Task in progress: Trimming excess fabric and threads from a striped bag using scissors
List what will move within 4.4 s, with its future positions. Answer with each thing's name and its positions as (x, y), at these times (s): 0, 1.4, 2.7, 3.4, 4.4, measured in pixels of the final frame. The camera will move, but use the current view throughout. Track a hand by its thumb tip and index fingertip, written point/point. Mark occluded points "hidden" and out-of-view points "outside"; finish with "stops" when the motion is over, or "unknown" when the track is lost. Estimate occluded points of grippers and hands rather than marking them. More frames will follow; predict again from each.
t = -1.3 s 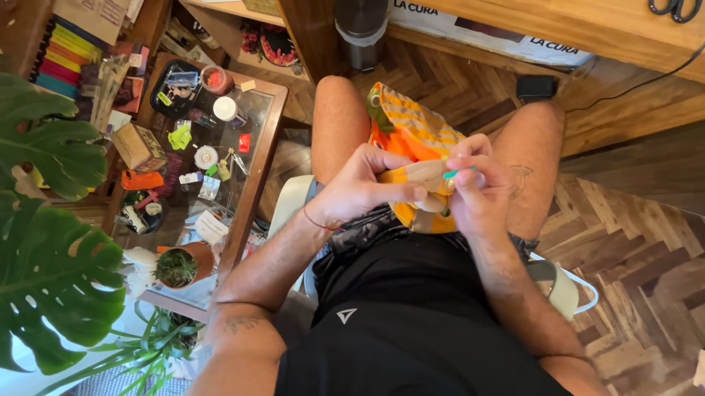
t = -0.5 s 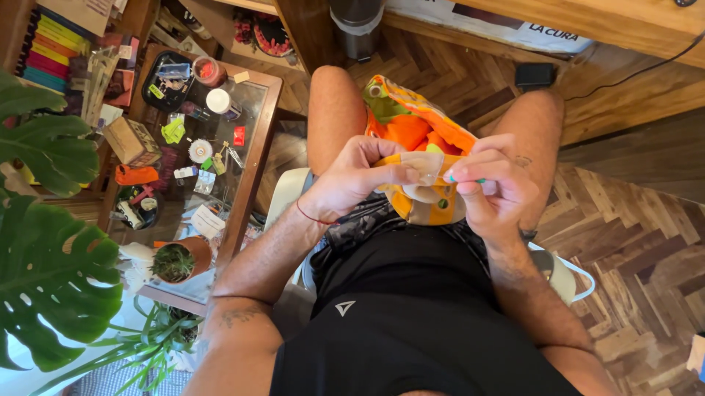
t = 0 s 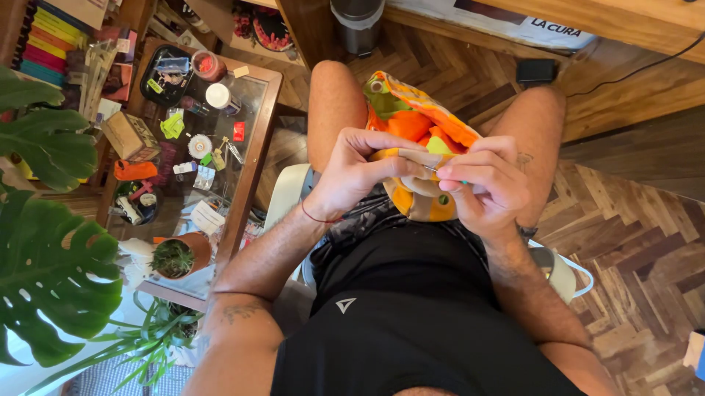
green-handled seam ripper: (449, 177) (451, 173) (442, 146) (437, 150) (470, 134)
left hand: (423, 167)/(428, 153) (435, 192)/(438, 150) (426, 148)/(417, 140) (423, 146)/(412, 144) (421, 138)/(411, 121)
right hand: (437, 186)/(439, 173) (454, 169)/(463, 159) (439, 134)/(448, 118) (432, 139)/(443, 127) (481, 135)/(492, 128)

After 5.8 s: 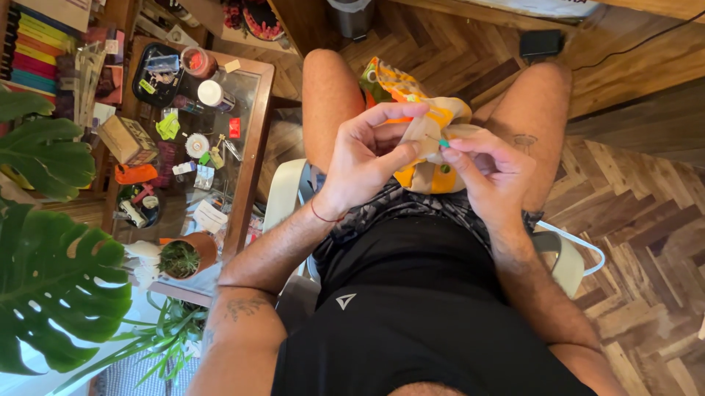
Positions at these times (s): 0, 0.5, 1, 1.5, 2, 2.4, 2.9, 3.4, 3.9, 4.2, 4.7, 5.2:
yellow and beige striped fabric bag: (425, 132) (427, 131) (426, 129) (425, 129) (427, 126) (429, 128) (431, 140) (427, 143) stops
green-handled seam ripper: (445, 144) (446, 144) (444, 148) (443, 149) (440, 149) (466, 146) (448, 108) (437, 113) (430, 121) (427, 118) (419, 125) (418, 125)
left hand: (428, 147)/(432, 106) (432, 145)/(434, 111) (436, 148)/(438, 111) (436, 150)/(439, 110) (433, 152)/(435, 113) (429, 147)/(440, 104) (422, 119)/(428, 98) (422, 120)/(422, 98) (421, 122)/(415, 103) (420, 142)/(417, 105) (412, 151)/(410, 103) (415, 147)/(409, 106)
right hand: (440, 150)/(448, 140) (439, 149)/(447, 138) (440, 152)/(447, 148) (436, 148)/(443, 144) (435, 151)/(441, 147) (454, 147)/(462, 137) (445, 107)/(431, 95) (436, 115)/(437, 82) (429, 114)/(433, 104) (425, 109)/(431, 92) (414, 119)/(418, 107) (418, 123)/(418, 109)

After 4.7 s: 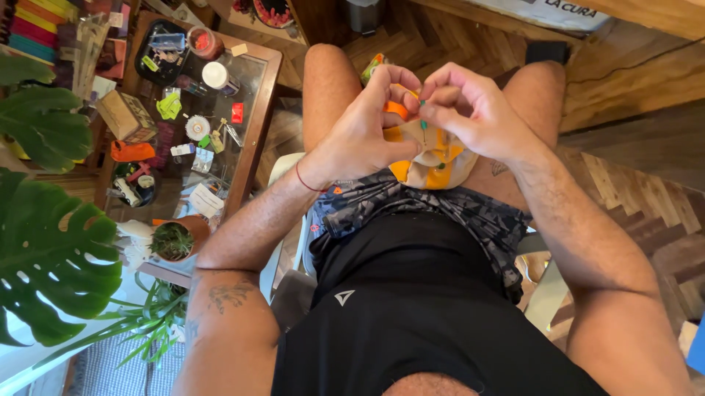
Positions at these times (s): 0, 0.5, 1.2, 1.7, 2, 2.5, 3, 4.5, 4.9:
yellow and beige striped fabric bag: (430, 141) (431, 140) (429, 139) (430, 140) (430, 139) (430, 139) (430, 138) (445, 119) (473, 121)
green-handled seam ripper: (423, 120) (423, 119) (423, 124) (421, 128) (421, 125) (421, 125) (422, 128) (464, 48) (494, 36)
left hand: (415, 144)/(416, 96) (417, 141)/(416, 98) (416, 149)/(408, 109) (418, 145)/(406, 108) (423, 152)/(407, 112) (424, 155)/(402, 115) (422, 147)/(395, 118) (437, 116)/(420, 91) (466, 116)/(458, 100)
right hand: (419, 113)/(423, 102) (422, 117)/(423, 103) (418, 132)/(433, 115) (416, 121)/(425, 111) (413, 112)/(418, 107) (411, 111)/(417, 110) (413, 119)/(419, 114) (483, 30)/(472, 52) (504, 20)/(489, 36)

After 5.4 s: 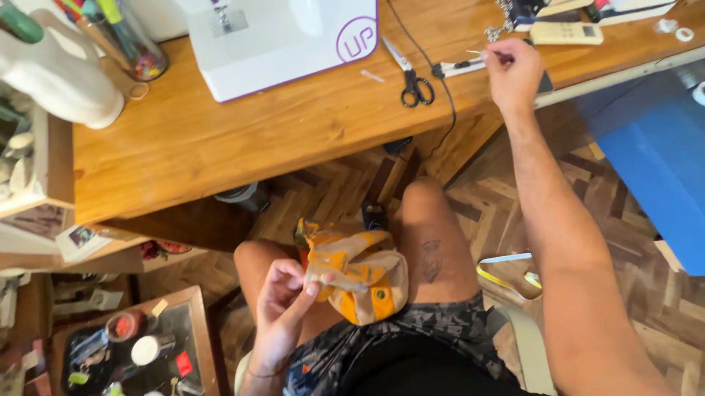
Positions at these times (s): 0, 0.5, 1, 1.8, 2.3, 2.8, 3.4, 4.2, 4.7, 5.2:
yellow and beige striped fabric bag: (358, 273) (344, 260) (326, 300) (364, 364) outside (296, 385) (306, 375) (305, 376) (306, 374) (300, 384)
green-handled seam ripper: (488, 53) (474, 52) (461, 52) (461, 52) hidden hidden hidden hidden hidden hidden
black-handled scissors: (408, 73) (408, 73) (411, 71) (443, 218) outside outside outside outside outside outside
left hand: (312, 286)/(303, 279) (293, 234)/(276, 230) (271, 272)/(250, 253) (312, 346)/(263, 288) outside/(210, 393) outside/(191, 389) outside/(211, 383) (238, 395)/(213, 381) outside/(218, 384) outside/(222, 390)
right hand: (481, 50)/(482, 48) (429, 58)/(435, 57) (412, 93)/(425, 86) (411, 268)/(394, 245) outside outside outside outside outside outside

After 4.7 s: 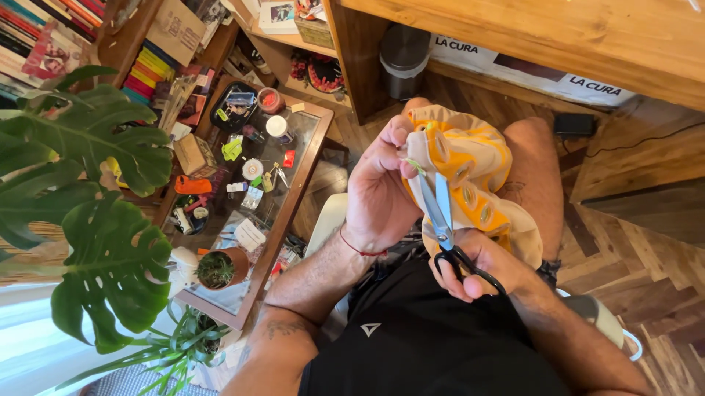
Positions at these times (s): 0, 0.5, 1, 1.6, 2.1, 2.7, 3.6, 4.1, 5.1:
black-handled scissors: (445, 239) (443, 235) (448, 237) (455, 238) (459, 240) (502, 202) (502, 198) (513, 232) (493, 237)
left hand: (406, 161)/(398, 137) (408, 162)/(402, 141) (408, 159)/(399, 139) (411, 156)/(402, 137) (414, 159)/(406, 142) (415, 153)/(405, 137) (424, 159)/(421, 143) (421, 155)/(416, 141) (426, 159)/(422, 146)
right hand: (468, 294)/(461, 295) (487, 284)/(477, 293) (488, 286)/(480, 295) (503, 288)/(482, 297) (493, 294)/(480, 297) (461, 229)/(512, 244) (476, 217)/(542, 244) (561, 280)/(547, 295) (534, 282)/(538, 293)

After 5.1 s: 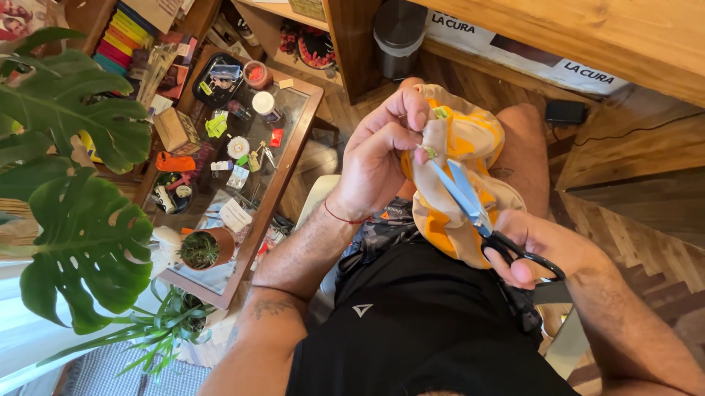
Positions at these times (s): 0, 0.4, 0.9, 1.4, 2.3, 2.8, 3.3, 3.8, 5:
yellow and beige striped fabric bag: (457, 174) (459, 174) (464, 174) (471, 171) (484, 191) (468, 189) (453, 188) (452, 170) (474, 172)
black-handled scissors: (483, 225) (485, 224) (512, 225) (524, 236) (596, 104) (531, 86) (529, 87) (548, 72) (527, 50)
left hand: (419, 143)/(416, 130) (419, 145)/(417, 135) (428, 152)/(429, 140) (445, 155)/(432, 155) (462, 167)/(476, 162) (449, 181)/(456, 175) (423, 196)/(439, 199) (435, 147)/(404, 121) (447, 161)/(453, 159)
right hand: (521, 272)/(524, 282) (516, 270)/(523, 279) (559, 269)/(551, 282) (605, 277)/(581, 288) (515, 202)/(516, 152) (452, 137)/(464, 149) (449, 104)/(457, 135) (483, 91)/(474, 120) (499, 54)/(483, 82)

